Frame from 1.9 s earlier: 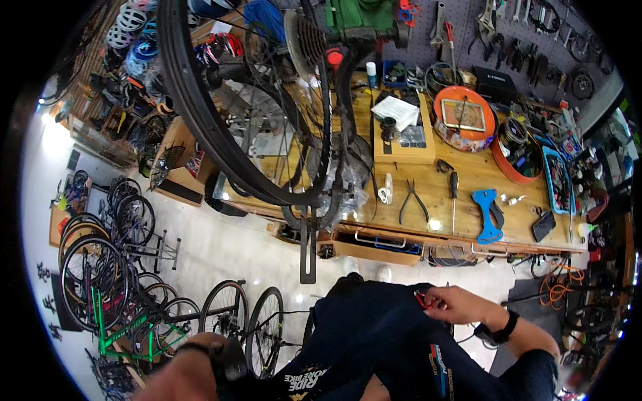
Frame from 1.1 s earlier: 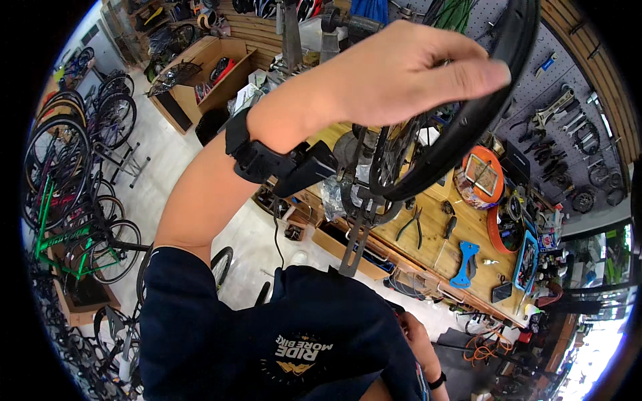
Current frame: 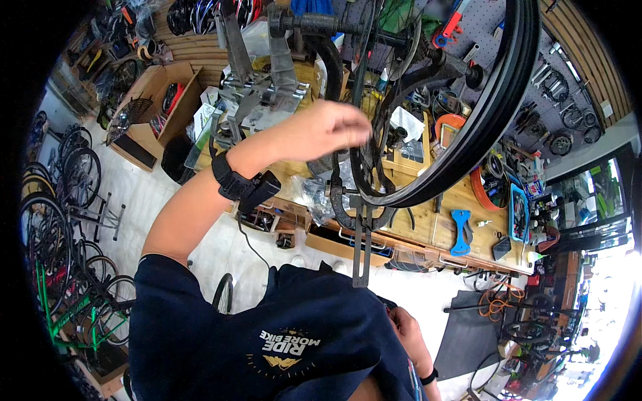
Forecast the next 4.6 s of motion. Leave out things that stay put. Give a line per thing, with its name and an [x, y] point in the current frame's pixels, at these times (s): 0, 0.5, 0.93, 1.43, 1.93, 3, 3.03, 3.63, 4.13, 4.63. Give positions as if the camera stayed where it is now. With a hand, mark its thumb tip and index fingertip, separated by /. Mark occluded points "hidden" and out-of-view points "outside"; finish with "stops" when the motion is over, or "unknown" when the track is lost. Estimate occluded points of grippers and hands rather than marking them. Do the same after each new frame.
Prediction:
black spoked bicycle wheel: [411, 60] [413, 46] [407, 56] [402, 53] [400, 52] [365, 55] [358, 53] [413, 52] [358, 46] [350, 44]
red spoke wrench: [392, 325] hidden hidden hidden [426, 282] [422, 187] [423, 188] [422, 198] [413, 186] [373, 175]
left hand: [367, 142]/[370, 135] [428, 182]/[443, 67] [365, 152]/[361, 157] [398, 128]/[378, 121] [410, 136]/[382, 153] [376, 141]/[371, 141] [377, 140]/[370, 142] [434, 24]/[419, 70] [370, 161]/[360, 141] [369, 146]/[358, 137]

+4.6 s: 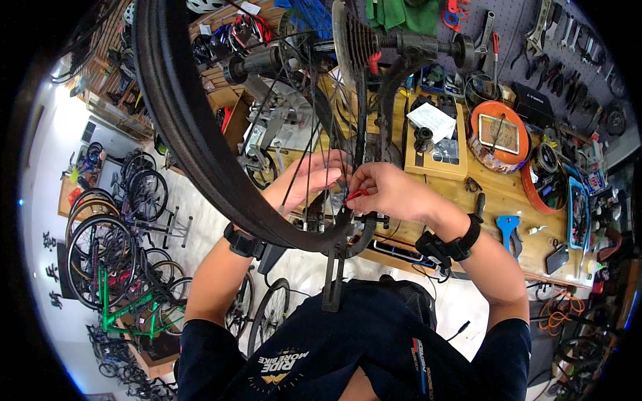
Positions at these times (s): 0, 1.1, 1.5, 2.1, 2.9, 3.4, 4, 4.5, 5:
black spoked bicycle wheel: [316, 60] [311, 63] [320, 63] [336, 69] [320, 58] [314, 60] [318, 58] [321, 58] [326, 56]
red spoke wrench: [355, 196] [350, 185] [355, 185] [351, 187] [347, 190] [350, 187] [355, 166] [349, 191] [348, 195]
left hand: [336, 171]/[344, 156] [339, 181]/[347, 163] [341, 187]/[349, 165] [345, 188]/[352, 165] [341, 181]/[348, 163] [341, 182]/[344, 156] [340, 179]/[342, 151] [332, 172]/[340, 155] [329, 173]/[340, 155]
right hand: [352, 207]/[354, 195] [339, 198]/[354, 191] [344, 199]/[339, 195] [338, 179]/[353, 195] [340, 197]/[339, 200] [350, 195]/[350, 182] [365, 164]/[367, 163] [342, 187]/[338, 184] [340, 193]/[335, 189]

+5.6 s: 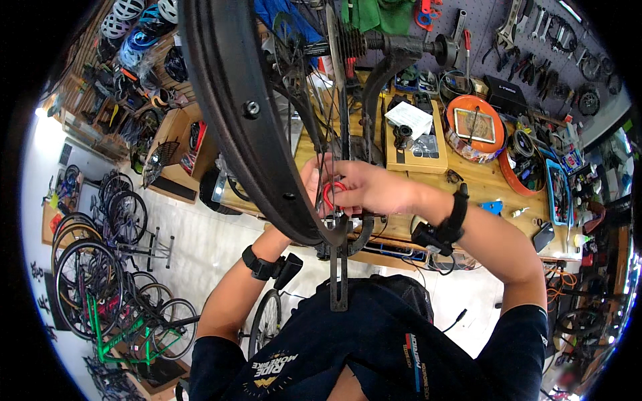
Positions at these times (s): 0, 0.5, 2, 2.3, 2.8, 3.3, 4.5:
red spoke wrench: [332, 195] [342, 202] [333, 188] [332, 188] [326, 189] [333, 189] [325, 152]
left hand: [314, 166]/[329, 156] [351, 188]/[340, 190] [356, 193]/[325, 202] [351, 195]/[335, 198] [341, 194]/[336, 188] [350, 192]/[340, 182] [321, 170]/[324, 164]
right hand: [330, 203]/[322, 195] [360, 197]/[367, 186] [362, 166]/[366, 150] [363, 166]/[365, 157] [364, 167]/[365, 159] [368, 181]/[368, 166] [363, 196]/[362, 182]

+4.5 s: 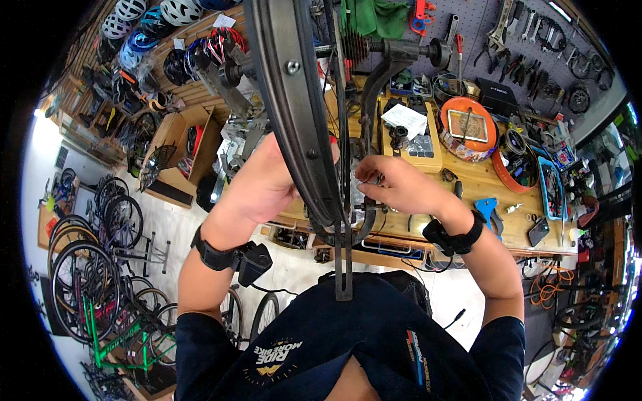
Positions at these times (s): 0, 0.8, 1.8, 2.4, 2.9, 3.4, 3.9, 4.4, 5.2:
black spoked bicycle wheel: [321, 62] [316, 60] [315, 59] [318, 56] [318, 57] [318, 58] [313, 59] [314, 61] [334, 61]
red spoke wrench: [333, 141] [355, 151] [344, 180] [344, 181] [348, 185] [340, 183] [336, 187] [340, 187] [344, 188]
left hand: [330, 157]/[332, 152] [329, 157]/[323, 141] [329, 162]/[330, 155] [329, 161]/[331, 154] [334, 162]/[334, 154] [337, 168]/[335, 153] [333, 159]/[334, 153] [342, 170]/[338, 154] [345, 168]/[344, 163]
right hand: [364, 188]/[363, 176] [353, 154]/[357, 166] [334, 190]/[343, 180] [333, 195]/[338, 183] [331, 195]/[344, 183] [330, 189]/[343, 188] [338, 183]/[335, 191] [329, 183]/[342, 185] [346, 182]/[345, 183]

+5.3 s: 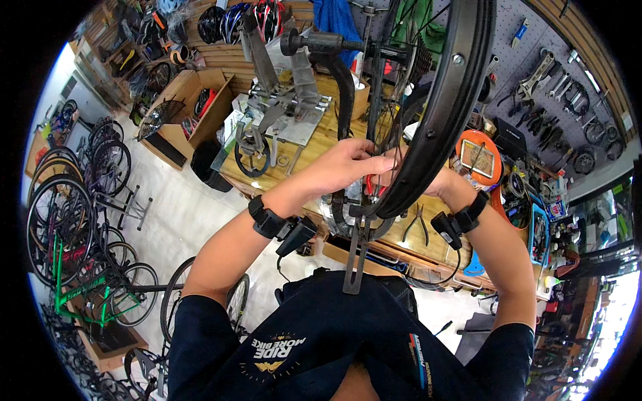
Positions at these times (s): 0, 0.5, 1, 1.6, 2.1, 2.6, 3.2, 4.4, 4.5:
black spoked bicycle wheel: [403, 65] [407, 64] [388, 59] [380, 54] [377, 57] [377, 56] [379, 64] [401, 64] [399, 62]
left hand: [390, 163]/[381, 162] [383, 168]/[374, 144] [381, 153]/[371, 138] [372, 158]/[364, 136] [370, 158]/[360, 136] [371, 157]/[362, 135] [373, 169]/[369, 143] [383, 186]/[362, 187] [384, 186]/[362, 187]
right hand: [378, 179]/[376, 180] [381, 179]/[385, 177] [372, 184]/[374, 178] [376, 187]/[371, 177] [376, 181]/[371, 171] [361, 177]/[360, 165] [361, 184]/[372, 182] [385, 178]/[384, 162] [385, 179]/[382, 160]

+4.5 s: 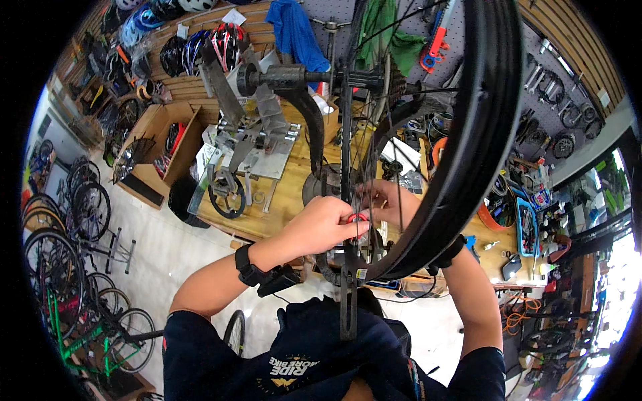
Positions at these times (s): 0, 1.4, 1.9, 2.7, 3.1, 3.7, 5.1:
red spoke wrench: [357, 220] [380, 234] [370, 219] [363, 226] [361, 230] [366, 221] [388, 231]
left hand: [368, 227]/[346, 229] [376, 237]/[395, 232] [386, 236]/[356, 228] [374, 193]/[369, 182] [371, 192]/[360, 186] [369, 194]/[359, 185] [371, 191]/[359, 190]
right hand: [368, 214]/[363, 193] [377, 207]/[369, 205] [386, 207]/[377, 213] [347, 216]/[355, 218] [347, 221]/[351, 228] [355, 226]/[361, 224] [386, 223]/[382, 221]

